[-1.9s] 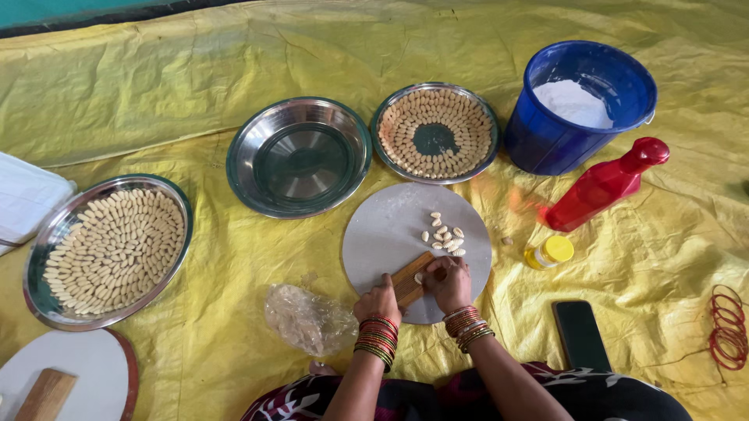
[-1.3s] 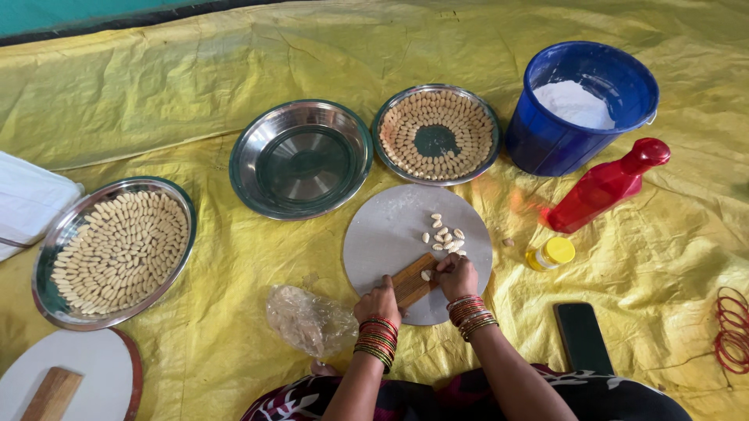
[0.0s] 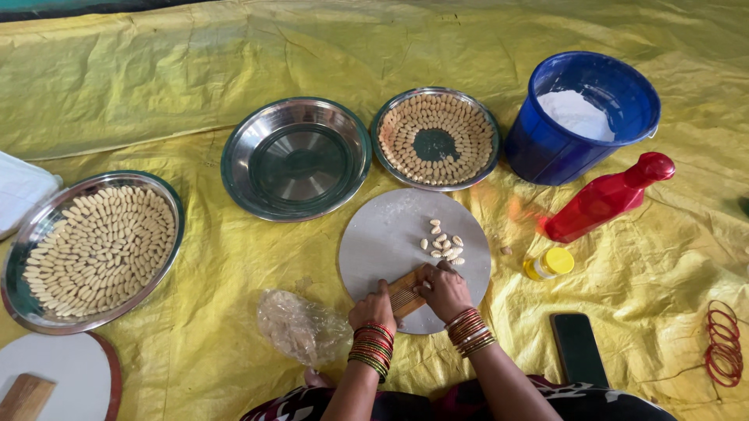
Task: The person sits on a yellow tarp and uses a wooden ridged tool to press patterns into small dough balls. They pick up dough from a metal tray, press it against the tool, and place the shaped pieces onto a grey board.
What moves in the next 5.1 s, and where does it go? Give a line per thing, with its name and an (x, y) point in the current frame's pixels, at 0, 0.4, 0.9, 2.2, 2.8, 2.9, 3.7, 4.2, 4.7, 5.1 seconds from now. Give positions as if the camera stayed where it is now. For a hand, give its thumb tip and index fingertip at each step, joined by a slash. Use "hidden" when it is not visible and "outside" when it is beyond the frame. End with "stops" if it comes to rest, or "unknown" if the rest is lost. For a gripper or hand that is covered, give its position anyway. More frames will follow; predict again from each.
small dough piece: (418, 289) (432, 285) (426, 283) hidden hidden hidden (438, 261) (446, 250) (448, 252) (437, 259)
left hand: (401, 322)/(380, 289) (396, 320)/(380, 288) (401, 319)/(379, 291) (397, 270)/(405, 262) (400, 270)/(385, 254) (400, 269)/(385, 253) (375, 259)/(384, 295) (415, 300)/(401, 276) (388, 317)/(378, 292) (382, 318)/(376, 294)
right hand: (419, 288)/(422, 279) (464, 259)/(465, 257) (432, 280)/(433, 279) (403, 291)/(397, 283) (406, 280)/(400, 274) (408, 274)/(405, 272) (440, 261)/(435, 254) (448, 255)/(438, 256) (450, 254)/(440, 256) (437, 258)/(431, 261)

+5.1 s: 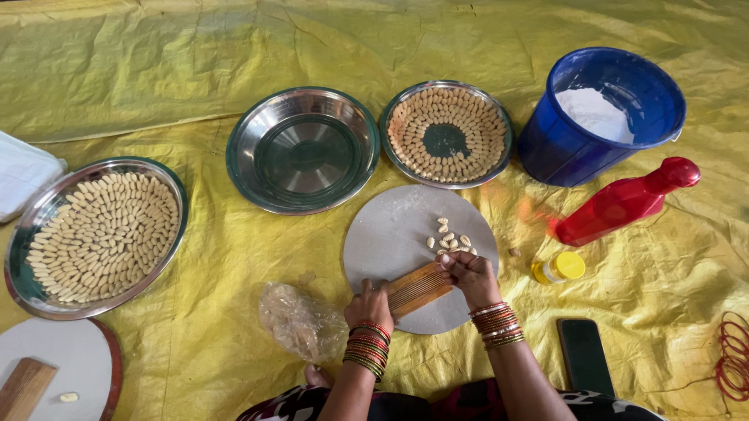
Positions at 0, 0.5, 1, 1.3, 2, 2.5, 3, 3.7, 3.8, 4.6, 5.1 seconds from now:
small dough piece: (445, 258) (443, 254) (413, 290) (415, 288) (425, 283) (429, 280) (427, 280) (434, 279) (428, 287) (442, 265) (425, 278)
right hand: (445, 258)/(439, 260) (447, 267)/(445, 256) (414, 290)/(420, 285) (415, 290)/(426, 276) (430, 282)/(436, 276) (437, 279)/(443, 274) (428, 283)/(441, 276) (431, 288)/(432, 271) (430, 281)/(430, 273) (446, 266)/(440, 268) (437, 278)/(431, 271)

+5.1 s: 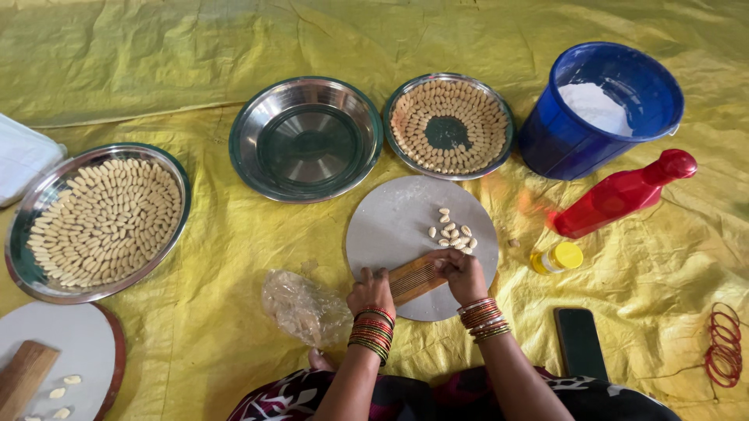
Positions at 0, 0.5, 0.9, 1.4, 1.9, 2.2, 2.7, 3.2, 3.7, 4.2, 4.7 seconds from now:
small dough piece: (428, 265) (410, 277) (415, 276) (422, 274) (427, 271) (428, 270) (426, 272) (426, 270) (428, 268) (437, 265) (437, 259)
right hand: (439, 265)/(433, 258) (414, 276)/(418, 270) (414, 275)/(424, 268) (423, 271)/(436, 264) (435, 268)/(438, 263) (433, 263)/(438, 262) (423, 292)/(436, 268) (434, 272)/(436, 261) (428, 269)/(439, 263) (438, 272)/(439, 256) (439, 266)/(444, 260)

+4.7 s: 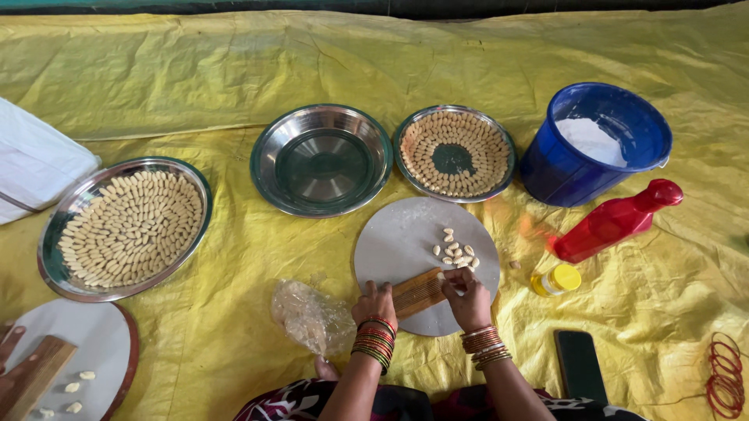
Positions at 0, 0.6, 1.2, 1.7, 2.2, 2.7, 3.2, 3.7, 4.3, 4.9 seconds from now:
small dough piece: (441, 276) hidden hidden (424, 295) (448, 266) (460, 261) (456, 272) (456, 268) (444, 274) (415, 291)
left hand: (385, 314)/(385, 290) (417, 278)/(417, 290) (422, 293)/(420, 296) (425, 300)/(421, 302) (403, 284)/(400, 276) (385, 271)/(383, 284) (391, 272)/(385, 291) (405, 278)/(387, 264) (401, 322)/(381, 289) (390, 307)/(386, 290)
right hand: (444, 283)/(448, 277) (426, 285)/(422, 274) (425, 292)/(425, 281) (435, 301)/(430, 291) (452, 269)/(452, 261) (463, 265)/(458, 262) (466, 261)/(455, 265) (457, 266)/(451, 263) (443, 273)/(444, 270) (418, 293)/(421, 286)

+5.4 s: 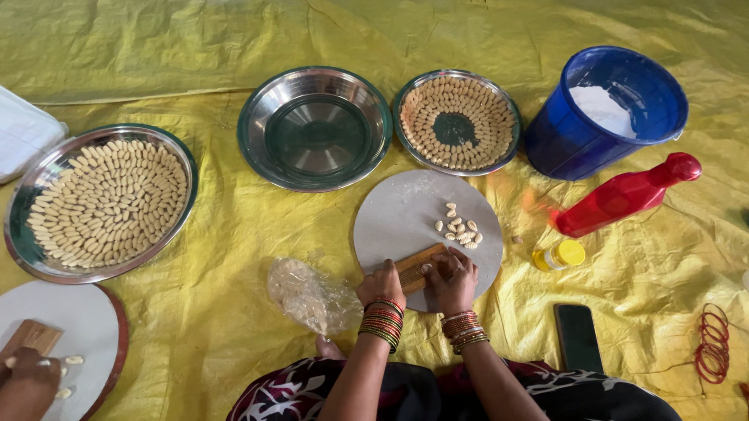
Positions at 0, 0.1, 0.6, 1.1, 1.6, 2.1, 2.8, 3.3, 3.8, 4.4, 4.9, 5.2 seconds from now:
small dough piece: (425, 268) (426, 268) (429, 267) (434, 267) (430, 269) (434, 266) (439, 261) (454, 249) (459, 246) (464, 244) (418, 271) (423, 268)
right hand: (426, 270)/(437, 258) (427, 269)/(437, 259) (436, 270)/(441, 259) (437, 266)/(446, 265) (428, 271)/(442, 258) (439, 259)/(444, 258) (442, 263)/(445, 256) (464, 252)/(458, 246) (462, 249)/(458, 243) (463, 246)/(453, 246) (423, 269)/(423, 265) (423, 269)/(433, 263)

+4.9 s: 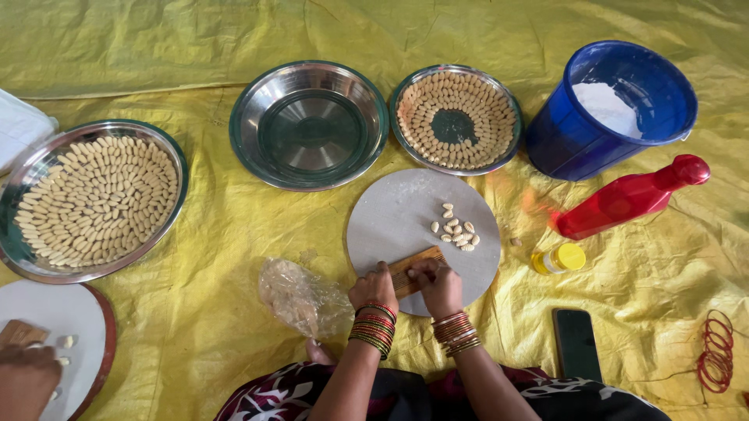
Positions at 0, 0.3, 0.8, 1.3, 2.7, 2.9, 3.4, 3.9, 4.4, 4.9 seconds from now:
small dough piece: (411, 272) (416, 269) (423, 269) (426, 268) (441, 255) (451, 258) (450, 249) (439, 249) (445, 257) (416, 273)
right hand: (416, 271)/(416, 267) (416, 271)/(427, 265) (424, 269)/(434, 263) (432, 266)/(439, 262) (443, 256)/(448, 253) (455, 249)/(451, 247) (451, 248)/(444, 250) (443, 256)/(438, 248) (445, 258)/(443, 254) (416, 273)/(426, 263)

